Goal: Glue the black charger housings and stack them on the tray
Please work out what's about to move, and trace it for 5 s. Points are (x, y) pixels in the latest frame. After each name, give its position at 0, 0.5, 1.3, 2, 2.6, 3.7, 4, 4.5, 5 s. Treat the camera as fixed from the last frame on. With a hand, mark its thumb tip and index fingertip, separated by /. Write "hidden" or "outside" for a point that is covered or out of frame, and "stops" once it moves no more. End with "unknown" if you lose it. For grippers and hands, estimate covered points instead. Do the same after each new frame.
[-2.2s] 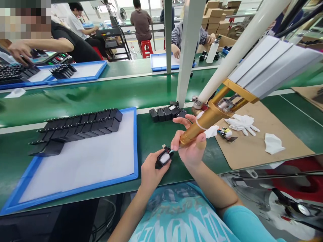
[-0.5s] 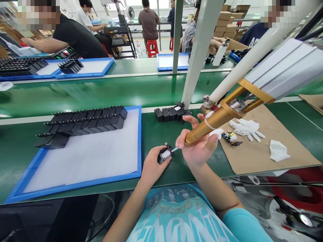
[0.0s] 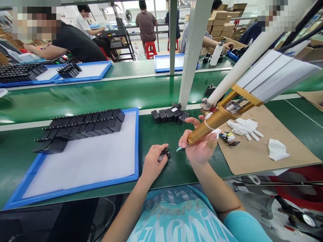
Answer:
gold glue dispenser gun: (219, 118) (218, 118) (220, 117) (218, 118) (218, 118) (212, 119) (214, 117) (213, 118) (211, 121)
black charger housing: (164, 155) (163, 157) (156, 165) (92, 146) (95, 127) hidden hidden hidden hidden
black charger housing: (209, 91) (209, 91) (209, 91) (209, 91) (209, 91) (165, 113) (164, 156) (169, 161) (164, 161)
left hand: (164, 154)/(168, 146) (167, 154)/(168, 150) (151, 150)/(160, 151) (96, 145)/(89, 138) (102, 125)/(94, 116) (156, 125)/(157, 111) (158, 163)/(167, 146) (163, 159)/(164, 152) (168, 162)/(165, 150)
right hand: (216, 132)/(200, 120) (215, 131)/(201, 120) (216, 130)/(206, 120) (217, 132)/(204, 117) (214, 131)/(204, 119) (210, 131)/(203, 122) (210, 131)/(203, 122) (206, 132)/(200, 122) (205, 136)/(190, 124)

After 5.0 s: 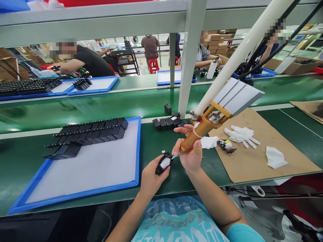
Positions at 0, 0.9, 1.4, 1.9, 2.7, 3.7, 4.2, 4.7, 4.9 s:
gold glue dispenser gun: (203, 127) (199, 128) (200, 126) (208, 126) (211, 124) (217, 123) (215, 126) (217, 122) (215, 123)
black charger housing: (164, 163) (166, 165) (164, 163) (165, 161) (170, 161) (149, 159) (155, 150) stops
black charger housing: (168, 109) (168, 109) (168, 109) (168, 109) (168, 109) (168, 109) (136, 105) (118, 102) (158, 123)
left hand: (167, 167)/(165, 156) (171, 166)/(168, 156) (167, 167)/(166, 156) (168, 159)/(169, 152) (173, 162)/(172, 154) (152, 159)/(151, 150) (127, 113)/(120, 105) (124, 103)/(121, 99) (157, 128)/(162, 120)
right hand: (198, 140)/(186, 130) (192, 143)/(179, 132) (200, 142)/(185, 129) (208, 138)/(196, 128) (210, 137)/(200, 129) (209, 135)/(204, 123) (209, 134)/(206, 123) stops

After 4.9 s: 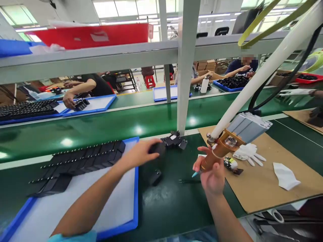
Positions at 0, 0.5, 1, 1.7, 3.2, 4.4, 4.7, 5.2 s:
gold glue dispenser gun: (219, 151) (219, 146) (212, 119) stops
black charger housing: (155, 177) (155, 177) (169, 202) (170, 207) (177, 219) (169, 210) (170, 216) (170, 216)
black charger housing: (157, 149) (175, 164) stops
left hand: (157, 153)/(161, 143) (161, 185)/(162, 160) (175, 206)/(165, 193) (164, 202)/(170, 196) (183, 234)/(166, 204) (170, 222)/(157, 202) (169, 222)/(166, 204) (169, 222)/(166, 201)
right hand: (216, 162)/(209, 150) (206, 157)/(211, 148) (176, 210)/(170, 195) (175, 217)/(164, 205) (181, 210)/(171, 201) (172, 228)/(172, 207) (169, 223)/(163, 207) (168, 212)/(163, 207)

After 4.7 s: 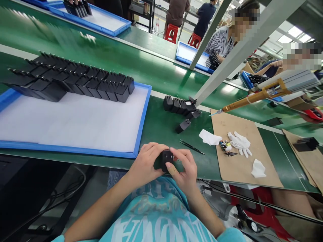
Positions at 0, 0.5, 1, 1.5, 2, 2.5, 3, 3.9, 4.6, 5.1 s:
gold glue dispenser gun: (252, 99) (252, 99) (252, 99) (252, 99) (252, 99) (252, 99) (259, 87) (319, 126) (308, 132) (303, 137)
black charger housing: (167, 160) (164, 160) (155, 150) (57, 89) hidden hidden hidden hidden hidden hidden
black charger housing: (184, 125) (184, 125) (184, 125) (184, 125) (172, 131) (163, 141) (165, 146) (166, 150) (166, 151) (173, 151)
left hand: (166, 163)/(169, 150) (164, 163)/(167, 149) (152, 156)/(156, 143) (64, 92)/(51, 83) (153, 140)/(155, 126) (167, 143)/(170, 136) (169, 148)/(172, 139) (170, 152)/(169, 143) (170, 154)/(168, 144) (177, 155)/(176, 142)
right hand: (168, 163)/(171, 151) (168, 157)/(165, 151) (186, 149)/(184, 145) (192, 139)/(194, 131) (169, 136)/(175, 116) (259, 104)/(269, 102) (239, 93)/(241, 89) (255, 139)/(225, 118) (259, 141)/(225, 118) (257, 143)/(219, 128)

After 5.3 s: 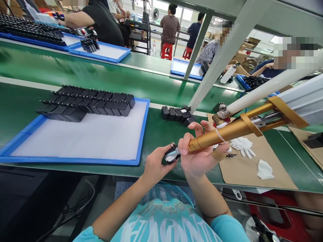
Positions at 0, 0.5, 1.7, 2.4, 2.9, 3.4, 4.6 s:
gold glue dispenser gun: (233, 130) (238, 124) (244, 97) stops
black charger housing: (171, 155) (156, 145) (161, 149) (167, 159) (168, 160) (168, 160) (169, 164)
black tweezers: (191, 151) (191, 151) (194, 150) (185, 158) (184, 159) (186, 161) (190, 161)
left hand: (174, 159)/(173, 146) (152, 138)/(161, 142) (167, 153)/(164, 143) (171, 165)/(173, 148) (170, 167)/(173, 150) (170, 168)/(172, 152) (171, 173)/(173, 156)
right hand: (230, 141)/(201, 125) (231, 136)/(227, 124) (195, 156)/(192, 152) (187, 162)/(180, 157) (186, 162)/(179, 158) (190, 164)/(181, 161) (192, 165)/(184, 161)

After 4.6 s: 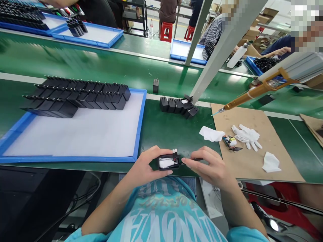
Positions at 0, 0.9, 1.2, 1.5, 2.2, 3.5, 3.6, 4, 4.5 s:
gold glue dispenser gun: (255, 92) (255, 92) (255, 92) (255, 92) (255, 92) (255, 92) (255, 92) (255, 92) (251, 109)
black charger housing: (169, 161) (164, 153) (164, 152) (162, 155) (166, 155) (71, 109) (63, 105) hidden hidden
black charger housing: (156, 86) (156, 86) (125, 75) (132, 77) (182, 140) (166, 142) (166, 142) (166, 142) (164, 145)
black tweezers: (191, 160) (188, 136) stops
left hand: (170, 172)/(173, 153) (168, 157)/(171, 145) (164, 158)/(169, 146) (165, 157)/(171, 145) (168, 156)/(171, 150) (87, 109)/(75, 95) (79, 106)/(67, 93) (165, 149)/(163, 127) (168, 146)/(168, 139)
right hand: (193, 163)/(185, 160) (163, 110)/(160, 103) (125, 79)/(127, 75) (132, 87)/(132, 71) (176, 145)/(174, 129) (190, 131)/(194, 116) (216, 120)/(227, 110) (235, 105)/(251, 88) (220, 117)/(222, 103)

